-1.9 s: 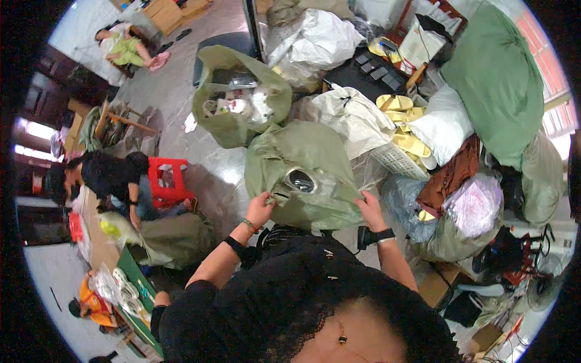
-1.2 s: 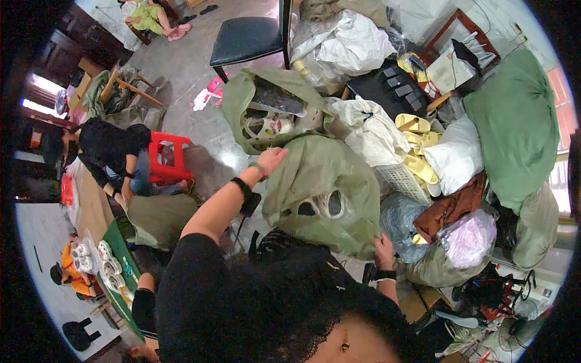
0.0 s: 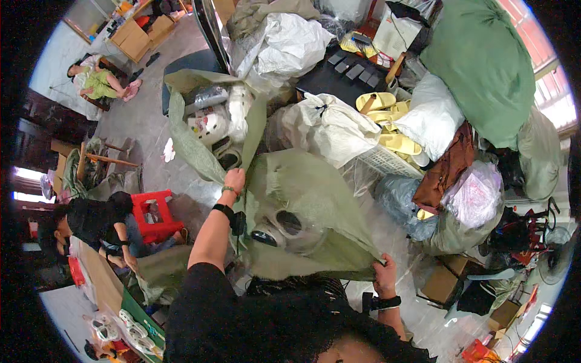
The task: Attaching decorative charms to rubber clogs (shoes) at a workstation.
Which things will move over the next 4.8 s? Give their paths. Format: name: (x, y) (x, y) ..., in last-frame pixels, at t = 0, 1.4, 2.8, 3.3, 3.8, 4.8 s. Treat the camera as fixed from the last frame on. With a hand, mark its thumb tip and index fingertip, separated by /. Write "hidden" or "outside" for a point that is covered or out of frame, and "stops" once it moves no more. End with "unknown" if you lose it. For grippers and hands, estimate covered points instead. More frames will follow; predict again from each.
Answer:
green woven sack of dark-insoled clogs: (304, 216) (358, 265) (396, 322) (390, 337) (388, 343) (359, 361)
green woven sack of white clogs: (216, 123) (238, 170) (263, 190) (290, 178) (295, 191) (309, 202)
left hand: (242, 169)/(240, 173) (279, 209)/(281, 206) (322, 258)/(323, 254) (331, 268)/(334, 266) (343, 275)/(346, 273) (360, 241)/(361, 236)
right hand: (372, 262)/(376, 258) (399, 328)/(401, 326) outside outside outside outside

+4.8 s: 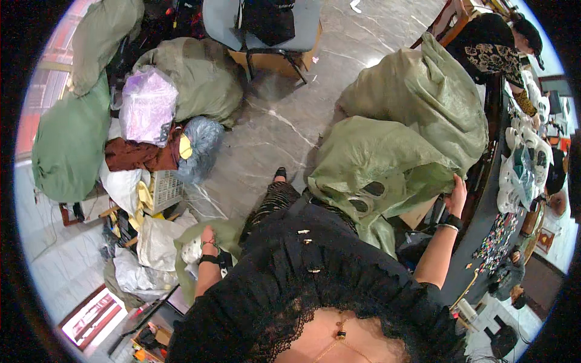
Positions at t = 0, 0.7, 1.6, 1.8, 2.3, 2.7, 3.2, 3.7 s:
green woven sack of white clogs: (207, 254) (207, 212) (312, 106) (313, 96) (299, 100) (277, 94) (267, 93) (277, 94)
left hand: (208, 228)/(205, 226) (164, 195)/(167, 196) (293, 117)/(293, 124) (322, 107)/(311, 111) (298, 118)/(287, 119) (320, 153)/(317, 142) (257, 94)/(260, 91) (231, 67)/(226, 59)
right hand: (457, 175)/(454, 172) (428, 177)/(429, 174) (432, 196)/(432, 193) (428, 195)/(428, 191) (450, 192)/(458, 194) (343, 139)/(342, 138) (323, 145)/(321, 134) (331, 168)/(334, 158)

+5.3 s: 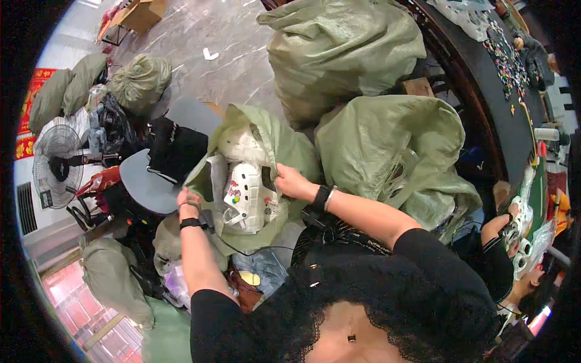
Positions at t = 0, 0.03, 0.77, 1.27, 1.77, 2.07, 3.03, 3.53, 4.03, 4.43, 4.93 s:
green woven sack of dark-insoled clogs: (386, 145) (386, 145) (386, 145) (383, 155) (381, 150) (354, 141) (347, 135) (356, 128) (362, 131) (361, 130) (355, 131)
green woven sack of white clogs: (250, 174) (247, 177) (255, 167) (261, 146) stops
green woven sack of bagged shoes: (440, 204) (440, 204) (440, 204) (440, 204) (440, 204) (440, 204) (426, 205) (428, 208) (439, 213) (443, 212) (438, 213)
left hand: (180, 182)/(185, 183) (181, 184)/(186, 186) (204, 180)/(207, 183) (236, 191)/(236, 180) (324, 159)/(333, 146) (315, 158)/(315, 142) (296, 154)/(295, 142) (310, 149)/(310, 142) (333, 142)/(339, 146) (330, 127)/(336, 132) (335, 140)/(335, 142)
right hand: (279, 177)/(273, 171) (275, 178)/(270, 172) (423, 169)/(454, 167) (365, 162)/(361, 167) (372, 186)/(373, 180) (419, 202)/(420, 195) (425, 255)/(422, 256) (430, 264)/(429, 269) (436, 265)/(429, 269) (436, 266)/(430, 272) (431, 264)/(427, 270)

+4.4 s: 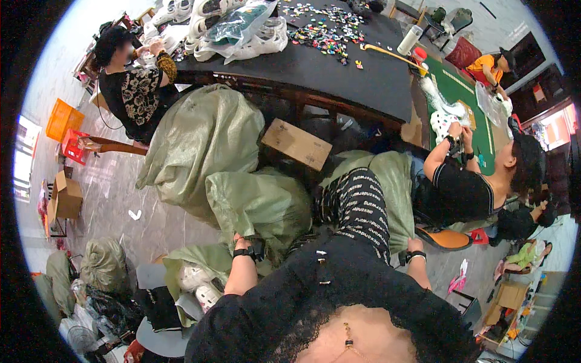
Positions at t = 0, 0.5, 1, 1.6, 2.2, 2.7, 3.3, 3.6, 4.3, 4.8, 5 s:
green woven sack of dark-insoled clogs: (259, 207) (257, 211) (260, 209) (261, 206) (264, 203) (273, 212) (272, 219) (273, 221) (280, 165) (307, 101) (307, 101)
green woven sack of bagged shoes: (381, 191) (381, 193) (360, 197) (373, 177) (373, 177) (373, 177) (373, 177) (373, 177) hidden hidden hidden
left hand: (239, 223)/(247, 222) (251, 228)/(253, 228) (258, 230)/(255, 227) (264, 236)/(259, 228) (260, 226)/(257, 225) (268, 239)/(266, 242) (275, 257)/(269, 261) (279, 259)/(272, 263) (252, 188)/(238, 189) (266, 78)/(239, 86) (269, 80)/(240, 88)
right hand: (408, 236)/(410, 243) (404, 238)/(407, 243) (401, 240)/(406, 242) (393, 184)/(397, 185) (353, 104)/(365, 87) (354, 102)/(360, 85) (352, 99)/(358, 82) (353, 98)/(359, 82) (374, 95)/(370, 82) (390, 91)/(392, 83) (388, 92)/(392, 85)

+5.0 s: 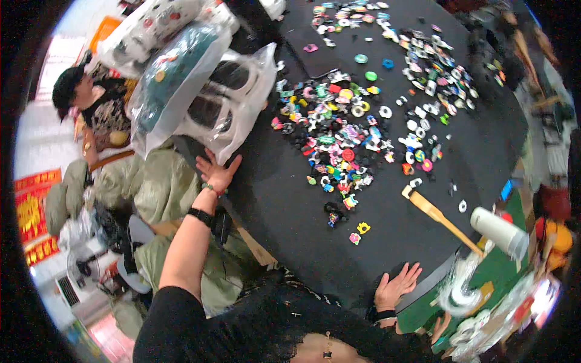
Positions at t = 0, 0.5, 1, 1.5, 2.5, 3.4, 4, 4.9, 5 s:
left hand: (238, 157)/(203, 151) (241, 158)/(203, 150) (241, 154)/(213, 144) unknown
right hand: (386, 274)/(407, 263) (388, 272)/(410, 261) (388, 272)/(408, 261) (389, 273)/(408, 262) (389, 272)/(408, 261) (385, 275)/(405, 265) (338, 282)/(364, 285) (348, 279)/(370, 285) (352, 281)/(373, 286)

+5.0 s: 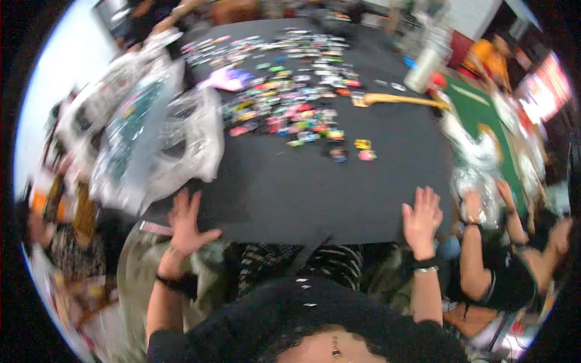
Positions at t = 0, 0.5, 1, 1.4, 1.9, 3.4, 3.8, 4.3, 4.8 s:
pair of teal clogs with charms: (134, 127) (134, 127) (140, 134) (250, 189) (323, 203) (326, 204) (305, 206) (280, 205) (280, 207)
clear plastic shoe bag: (138, 134) (138, 134) (144, 132) (249, 198) (318, 207) (323, 205) (342, 204) (357, 205) (367, 204)
left hand: (215, 232)/(195, 195) (149, 189)/(105, 168) (156, 178)/(123, 147) (231, 267)/(246, 299) (245, 230)/(259, 233) (299, 217)/(309, 187) (270, 212)/(281, 196) (251, 213)/(255, 199) (241, 216)/(248, 200)

